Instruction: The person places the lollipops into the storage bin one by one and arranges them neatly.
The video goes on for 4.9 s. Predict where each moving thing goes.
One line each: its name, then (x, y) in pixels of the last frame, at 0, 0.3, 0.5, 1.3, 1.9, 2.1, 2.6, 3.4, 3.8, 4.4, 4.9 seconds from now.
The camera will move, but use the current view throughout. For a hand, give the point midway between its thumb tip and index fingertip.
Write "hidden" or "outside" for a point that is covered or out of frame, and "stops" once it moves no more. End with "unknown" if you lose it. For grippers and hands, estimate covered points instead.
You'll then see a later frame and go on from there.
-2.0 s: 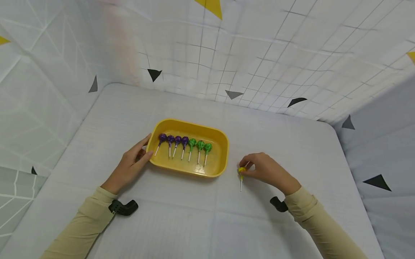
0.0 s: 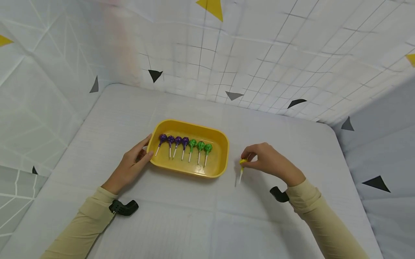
yellow lollipop with white stick: (242, 169) (241, 165) (241, 163) (233, 157) (223, 155) (221, 155) (218, 154) (214, 156) stops
right hand: (246, 165) (245, 162) (244, 160) (236, 154) (228, 151) (225, 151) (221, 151) stops

